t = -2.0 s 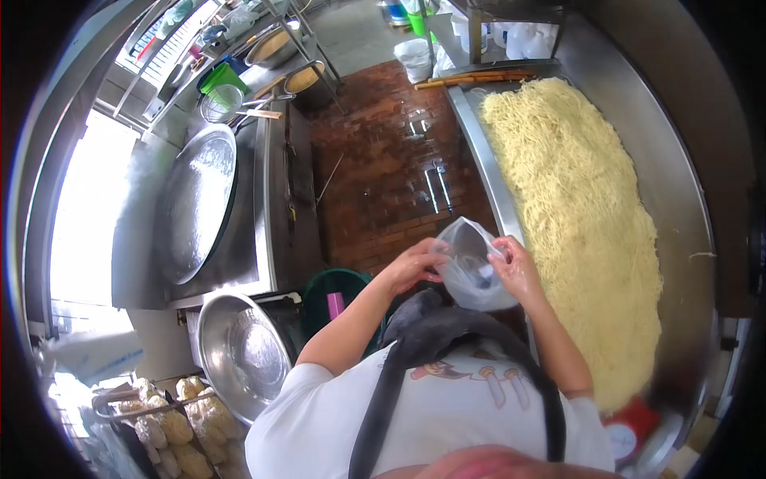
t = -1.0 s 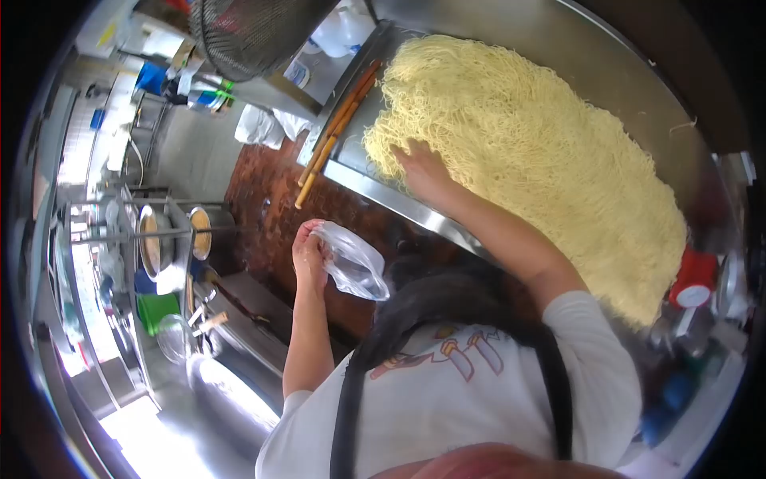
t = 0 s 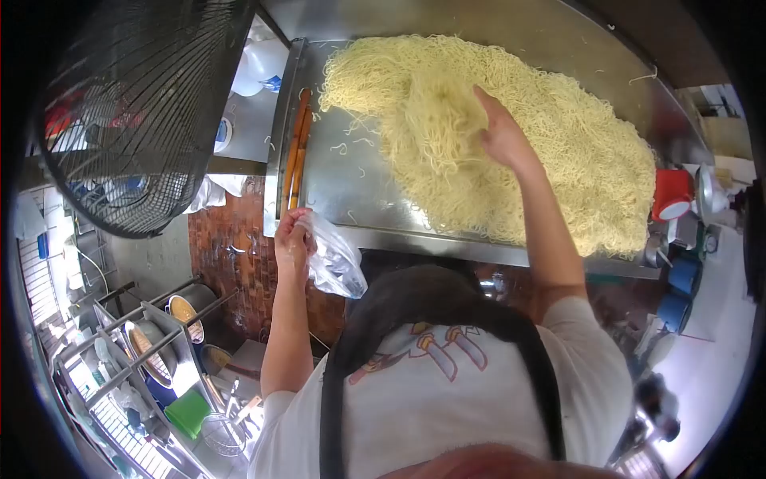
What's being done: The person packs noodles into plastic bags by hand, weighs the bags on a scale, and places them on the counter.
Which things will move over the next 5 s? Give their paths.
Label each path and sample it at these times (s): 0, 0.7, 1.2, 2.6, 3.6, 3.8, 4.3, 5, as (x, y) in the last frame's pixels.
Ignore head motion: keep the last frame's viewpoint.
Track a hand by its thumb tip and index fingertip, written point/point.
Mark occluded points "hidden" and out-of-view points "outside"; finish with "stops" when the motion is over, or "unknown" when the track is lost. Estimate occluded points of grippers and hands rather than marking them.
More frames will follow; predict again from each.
clear plastic noodle bag: (334, 256) (344, 195) (339, 214) (339, 137) (365, 170) (347, 168) (317, 180) (325, 174)
pile of yellow noodles: (497, 141) (502, 154) (512, 144) (491, 142) (491, 142) (501, 143) (484, 140) (493, 146)
left hand: (306, 220)/(308, 211) (314, 137)/(315, 136) (299, 169)/(299, 157) (357, 181)/(356, 183) (368, 171)/(369, 148) (336, 178)/(336, 147) (306, 187)/(308, 165) (370, 180)/(367, 180)
right hand: (478, 128)/(467, 85) (471, 35)/(491, 8) (421, 122)/(427, 97) (349, 172)/(338, 157) (401, 179)/(395, 149) (410, 156)/(403, 138) (533, 129)/(534, 125) (342, 173)/(336, 162)

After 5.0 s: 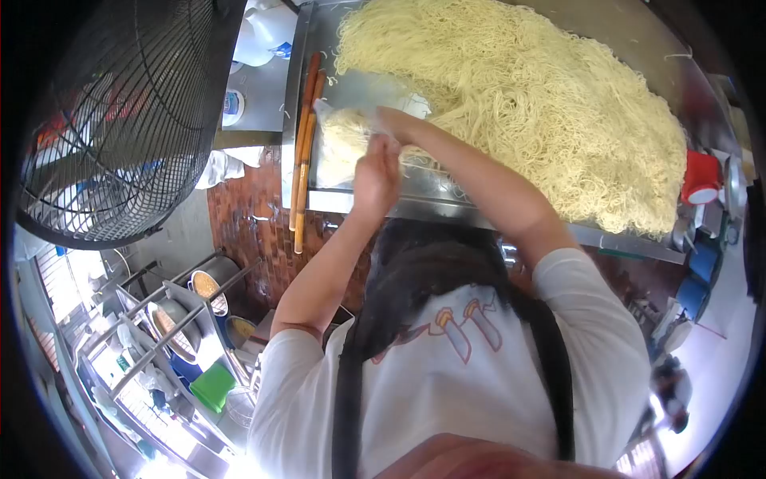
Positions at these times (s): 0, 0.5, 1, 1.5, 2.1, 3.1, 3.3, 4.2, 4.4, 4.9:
clear plastic noodle bag: (345, 141) (379, 145) (374, 169) (362, 144) (338, 134) (403, 149) (465, 172) (724, 182) (736, 185) (736, 188)
left hand: (395, 147)/(392, 147) (408, 133)/(401, 108) (380, 158)/(366, 135) (353, 169)/(355, 138) (311, 154)/(319, 155) (349, 166)/(352, 160) (439, 192)/(446, 188) unknown
right hand: (363, 140)/(356, 128) (435, 153)/(421, 140) (401, 96)/(393, 85) (512, 66)/(507, 54) (361, 167)/(346, 149) (478, 174)/(466, 156) (560, 225)/(554, 207) unknown

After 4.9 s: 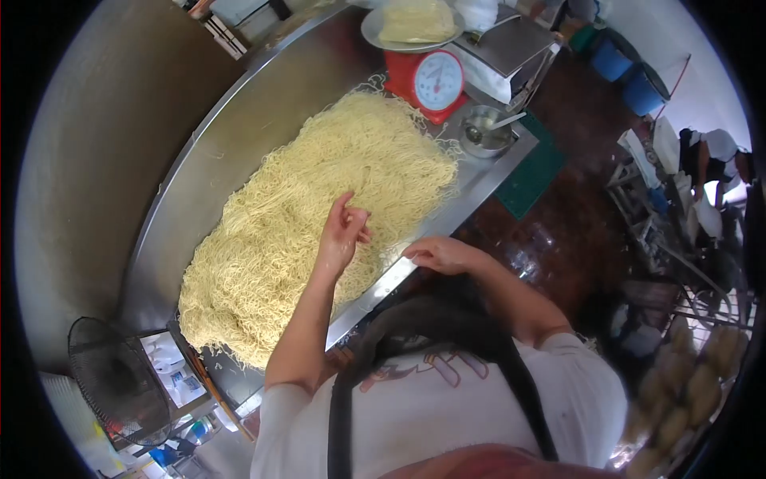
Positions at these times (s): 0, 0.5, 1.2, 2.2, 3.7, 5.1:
clear plastic noodle bag: (414, 20) (414, 20) hidden (367, 259) (368, 275) hidden
left hand: (364, 213)/(353, 194) (388, 5)/(372, 21) unknown
right hand: (415, 262)/(407, 255) (509, 192)/(502, 186) unknown

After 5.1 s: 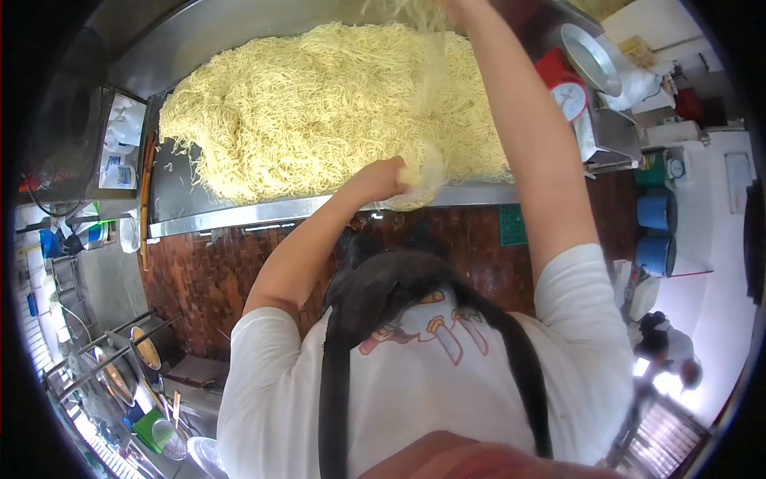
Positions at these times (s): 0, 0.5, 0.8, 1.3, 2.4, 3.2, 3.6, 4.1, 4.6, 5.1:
clear plastic noodle bag: hidden (417, 163) (460, 141) (655, 59) (612, 70) (481, 110) (386, 124) (376, 118) (368, 111) (337, 101)

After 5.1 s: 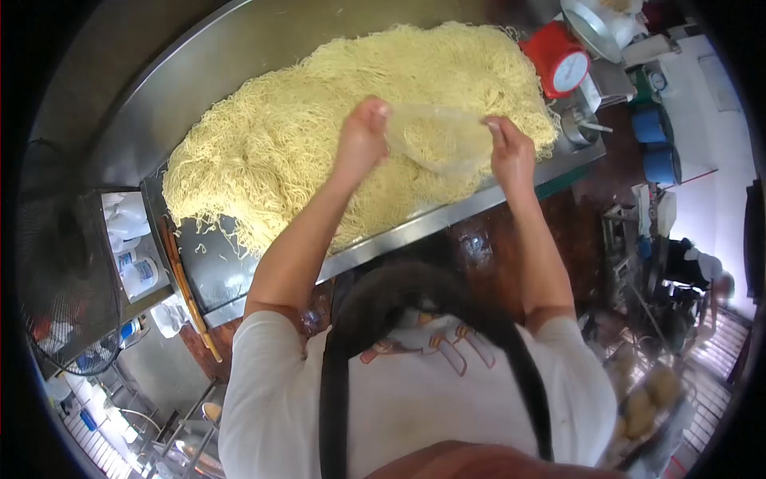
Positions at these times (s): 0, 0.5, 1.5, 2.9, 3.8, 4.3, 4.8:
clear plastic noodle bag: (437, 144) (372, 142) (354, 157) (355, 170) (255, 131) (300, 166) (152, 189)
pile of yellow noodles: (347, 129) (347, 129) (347, 129) (347, 129) (336, 140) (349, 134) (319, 143)
left hand: (382, 107)/(387, 114) (332, 107)/(339, 110) (313, 126)/(321, 130) (290, 152)/(303, 147) (191, 183)/(184, 183) (226, 122)/(209, 123) (190, 237)/(172, 234)
right hand: (493, 125)/(487, 123) (436, 129)/(436, 128) (407, 144)/(411, 141) (367, 157)/(370, 134) (303, 81)/(318, 86) (320, 141)/(354, 139) (169, 134)/(178, 122)

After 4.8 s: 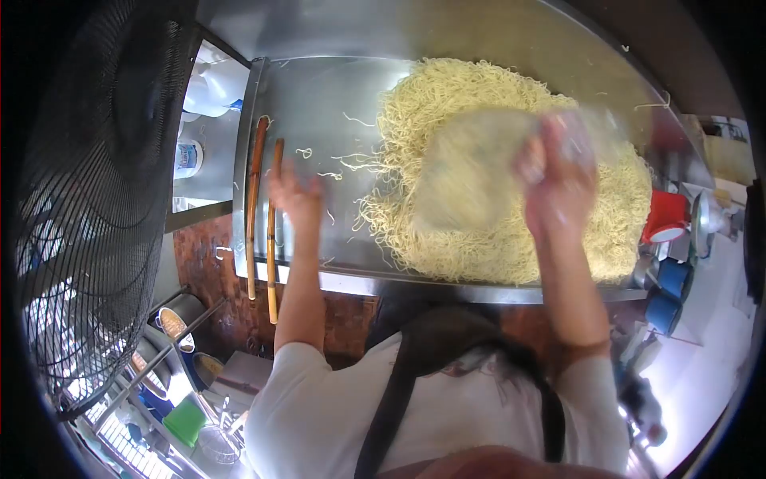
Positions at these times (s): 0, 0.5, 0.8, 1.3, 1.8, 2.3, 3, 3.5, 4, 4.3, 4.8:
clear plastic noodle bag: (479, 170) (331, 97) (331, 97) (319, 64) (312, 68) (319, 74) stops
pile of yellow noodles: (509, 177) (509, 177) (509, 177) (509, 177) (509, 177) (516, 181) (520, 179) (527, 184) (533, 190) stops
left hand: (317, 178)/(294, 159) (264, 206)/(250, 193) (319, 165)/(289, 155) (272, 41)/(273, 38) (280, 28)/(277, 23) (399, 120)/(380, 108) (431, 205)/(431, 192) (450, 120)/(442, 111) (492, 184)/(494, 177) (471, 172)/(468, 158) (476, 193)/(483, 178)
right hand: (545, 127)/(543, 113) (400, 82)/(401, 50) (537, 197)/(535, 178) (562, 229)/(559, 217) (551, 236)/(546, 227) (553, 252)/(548, 245) (528, 264)/(532, 244) (528, 202)/(541, 185) (538, 219)/(545, 198) (497, 188)/(498, 171) (504, 190)/(502, 184)

